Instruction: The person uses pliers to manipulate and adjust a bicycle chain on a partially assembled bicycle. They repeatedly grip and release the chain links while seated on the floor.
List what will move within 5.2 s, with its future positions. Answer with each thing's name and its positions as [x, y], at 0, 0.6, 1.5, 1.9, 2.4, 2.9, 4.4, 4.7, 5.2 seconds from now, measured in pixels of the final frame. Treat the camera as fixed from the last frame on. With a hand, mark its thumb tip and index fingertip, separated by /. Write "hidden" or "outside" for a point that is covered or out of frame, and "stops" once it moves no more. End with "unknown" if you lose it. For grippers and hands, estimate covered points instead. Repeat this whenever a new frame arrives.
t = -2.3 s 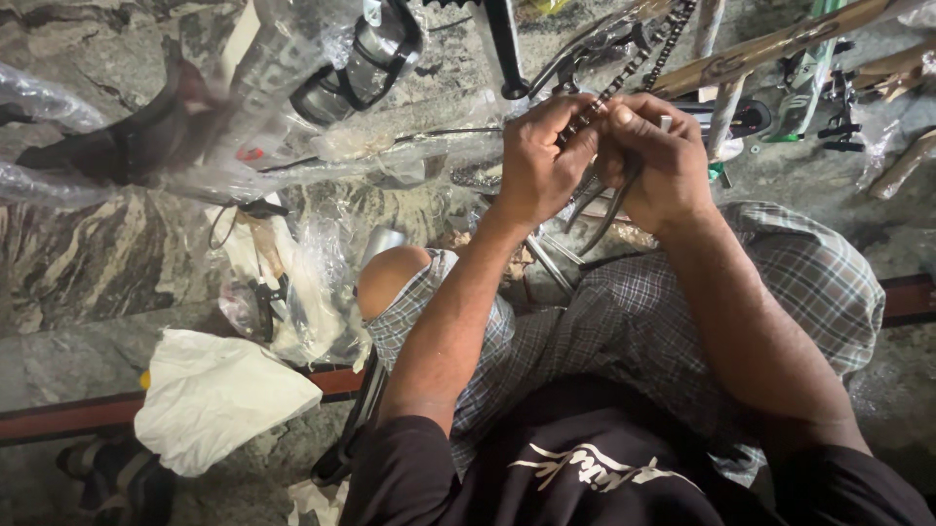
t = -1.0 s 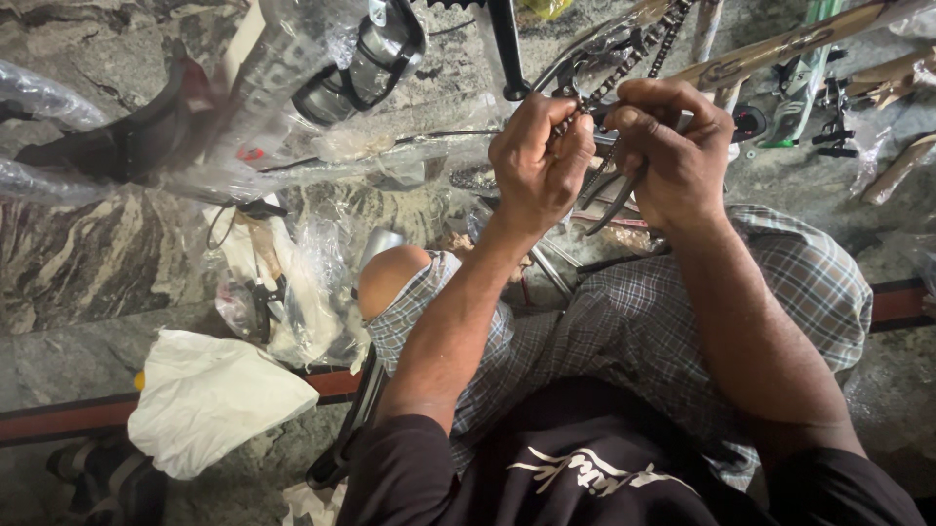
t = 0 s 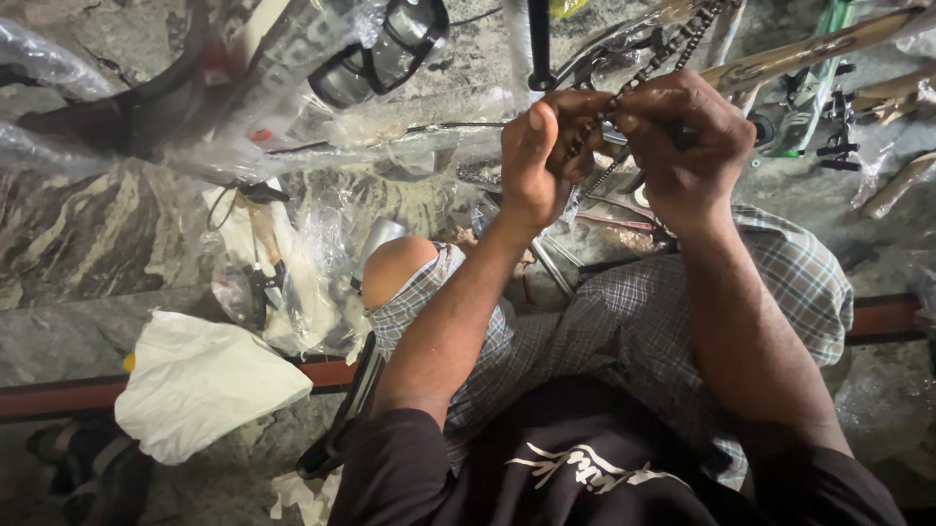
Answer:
bicycle chain: [635, 82] [639, 86] [638, 78] [646, 79] [629, 87] [612, 71] [612, 81] [600, 85] [603, 91]
steel pliers: [677, 137] [686, 140] [680, 133] [673, 133] [664, 132] [655, 131] [618, 183] [607, 188] [593, 194]
left hand: [530, 108]/[599, 104] [534, 113]/[604, 108] [600, 113]/[616, 104] [608, 114]/[626, 114] [575, 107]/[608, 112] [559, 93]/[584, 109] [551, 129]/[575, 105] [543, 129]/[568, 106] [563, 136]/[580, 114]
right hand: [629, 114]/[630, 118] [638, 112]/[637, 113] [628, 101]/[643, 104] [632, 99]/[645, 95] [626, 103]/[635, 91] [608, 100]/[613, 89] [622, 108]/[620, 109] [611, 116]/[609, 112] [616, 115]/[612, 112]

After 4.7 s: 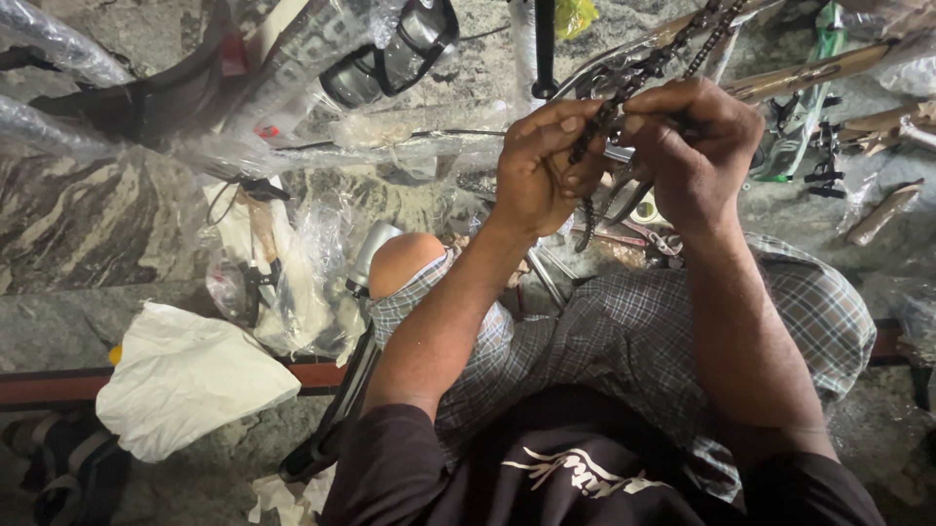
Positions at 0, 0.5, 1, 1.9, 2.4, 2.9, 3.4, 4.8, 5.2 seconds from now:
bicycle chain: [632, 85] [635, 91] [578, 119] [538, 127] [532, 129] [542, 131] [546, 131] [562, 120] [574, 121]
steel pliers: [629, 190] [615, 195] [600, 203] [576, 216] [573, 216] [571, 215] [578, 212] hidden [571, 319]
left hand: [568, 125]/[597, 104] [588, 134]/[607, 113] [547, 137]/[556, 133] [501, 139]/[519, 126] [500, 138]/[519, 125] [512, 141]/[531, 130] [516, 142]/[535, 132] [530, 137]/[540, 124] [532, 133]/[545, 117]
right hand: [640, 117]/[639, 112] [647, 116]/[643, 113] [617, 107]/[614, 116] [565, 131]/[559, 128] [560, 132]/[553, 130] [570, 134]/[564, 136] [576, 132]/[570, 137] [556, 146]/[548, 141] [552, 357]/[537, 320]

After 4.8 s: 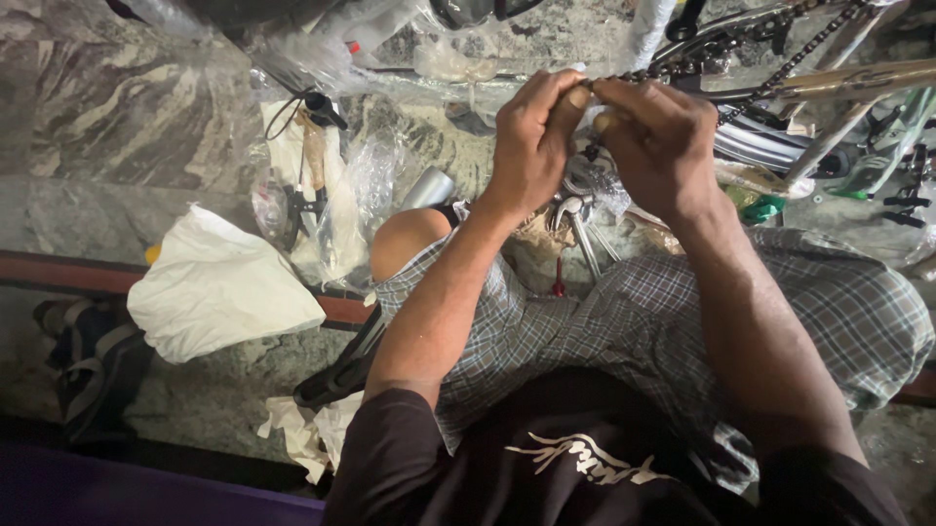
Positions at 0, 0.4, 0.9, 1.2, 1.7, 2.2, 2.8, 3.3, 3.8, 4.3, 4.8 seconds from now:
bicycle chain: [622, 79] [637, 79] [651, 87] [659, 94] [666, 96] [641, 72] [666, 87] [653, 85] [636, 84] [636, 98] [626, 92]
steel pliers: hidden [601, 295] [628, 195] [641, 184] [650, 180] [654, 165] [654, 176] [711, 95] [668, 77] [683, 59] [661, 65]
left hand: [584, 96]/[595, 82] [589, 90]/[605, 73] [606, 104]/[620, 82] [612, 113]/[627, 88] [616, 121]/[627, 89] [592, 87]/[609, 64] [616, 106]/[630, 83] [608, 97]/[624, 79] [615, 98]/[635, 87] [608, 96]/[637, 80] [610, 97]/[630, 78]
right hand: [611, 107]/[603, 101] [577, 332]/[564, 294] [629, 287]/[600, 220] [651, 270]/[613, 197] [671, 257]/[627, 198] [666, 235]/[629, 177] [675, 244]/[629, 207] [674, 105]/[717, 76] [644, 92]/[667, 87] [653, 92]/[683, 107] [638, 90]/[670, 104]

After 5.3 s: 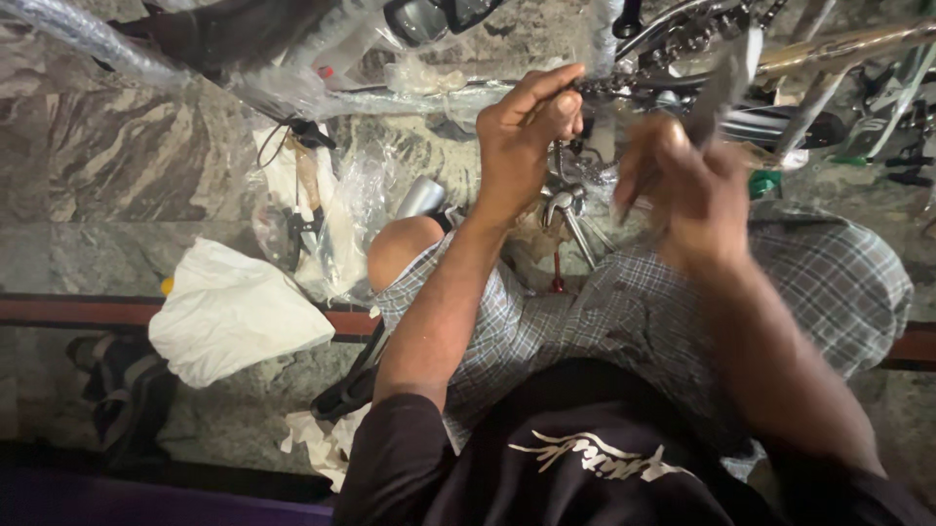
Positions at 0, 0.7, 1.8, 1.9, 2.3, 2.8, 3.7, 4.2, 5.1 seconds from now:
bicycle chain: [607, 88] [611, 88] [628, 100] [628, 100] [626, 96] [627, 99] [634, 98] [634, 92] [607, 103]
steel pliers: [720, 96] [612, 182] [625, 170] [626, 170] [622, 168] [623, 176] [635, 174] [630, 173] [673, 159]
left hand: [574, 103]/[578, 71] [572, 107]/[585, 76] [585, 120]/[597, 94] [584, 118]/[599, 96] [582, 112]/[596, 87] [581, 118]/[593, 92] [586, 120]/[602, 97] [585, 112]/[597, 82] [524, 123]/[582, 102]
right hand: [647, 149]/[625, 171] [640, 292]/[604, 209] [658, 246]/[619, 202] [654, 247]/[617, 202] [669, 254]/[616, 182] [675, 272]/[609, 188] [704, 250]/[630, 197] [650, 270]/[616, 187] [630, 225]/[629, 184]

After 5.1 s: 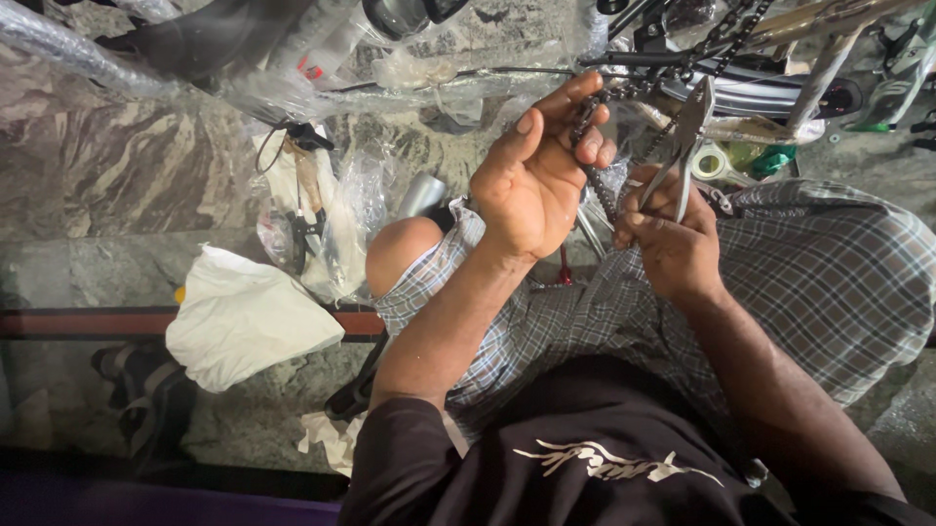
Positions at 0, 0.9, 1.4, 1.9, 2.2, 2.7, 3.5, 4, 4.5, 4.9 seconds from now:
bicycle chain: [611, 92] [631, 98] [603, 94] [603, 106] [602, 104] [598, 101] [596, 96] [591, 95] [597, 87] [599, 99]
steel pliers: [684, 146] [761, 61] [640, 153] [620, 161] [617, 155] [614, 154] [593, 165] [618, 146] [624, 130] [638, 131]
left hand: [525, 117]/[585, 92] [590, 142]/[600, 131] [572, 121]/[582, 126] [572, 126]/[573, 140] [571, 126]/[571, 143] [568, 121]/[565, 143] [567, 117]/[576, 125] [559, 113]/[570, 124] [577, 107]/[582, 108] [591, 117]/[603, 120]
right hand: [640, 217]/[638, 174] [685, 74]/[702, 65] [624, 213]/[612, 174] [613, 216]/[600, 150] [616, 209]/[603, 135] [621, 213]/[605, 128] [580, 198]/[571, 164] [617, 208]/[602, 162] [617, 200]/[609, 151] [623, 199]/[612, 160]

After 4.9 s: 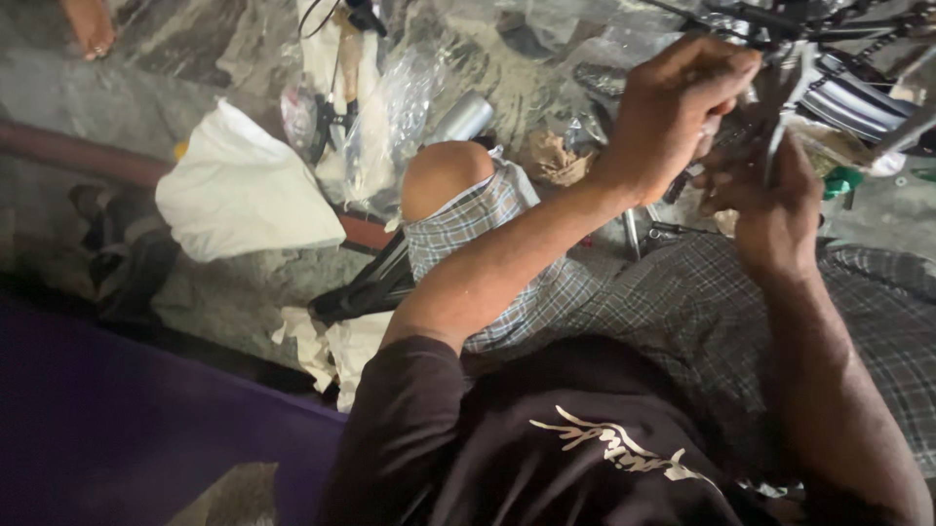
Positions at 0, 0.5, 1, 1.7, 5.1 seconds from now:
bicycle chain: [760, 53] [805, 75] [775, 77] [792, 78] [644, 149]
steel pliers: [781, 105] [823, 114] [847, 115] [863, 102] [558, 196]
left hand: [743, 72]/[751, 81] [771, 94]/[758, 82] [744, 73]/[742, 50] [753, 65]/[757, 40] [410, 169]/[393, 155]
right hand: [729, 179]/[735, 132] [759, 171]/[786, 108] [775, 172]/[806, 118] [784, 162]/[824, 103] [568, 241]/[560, 227]

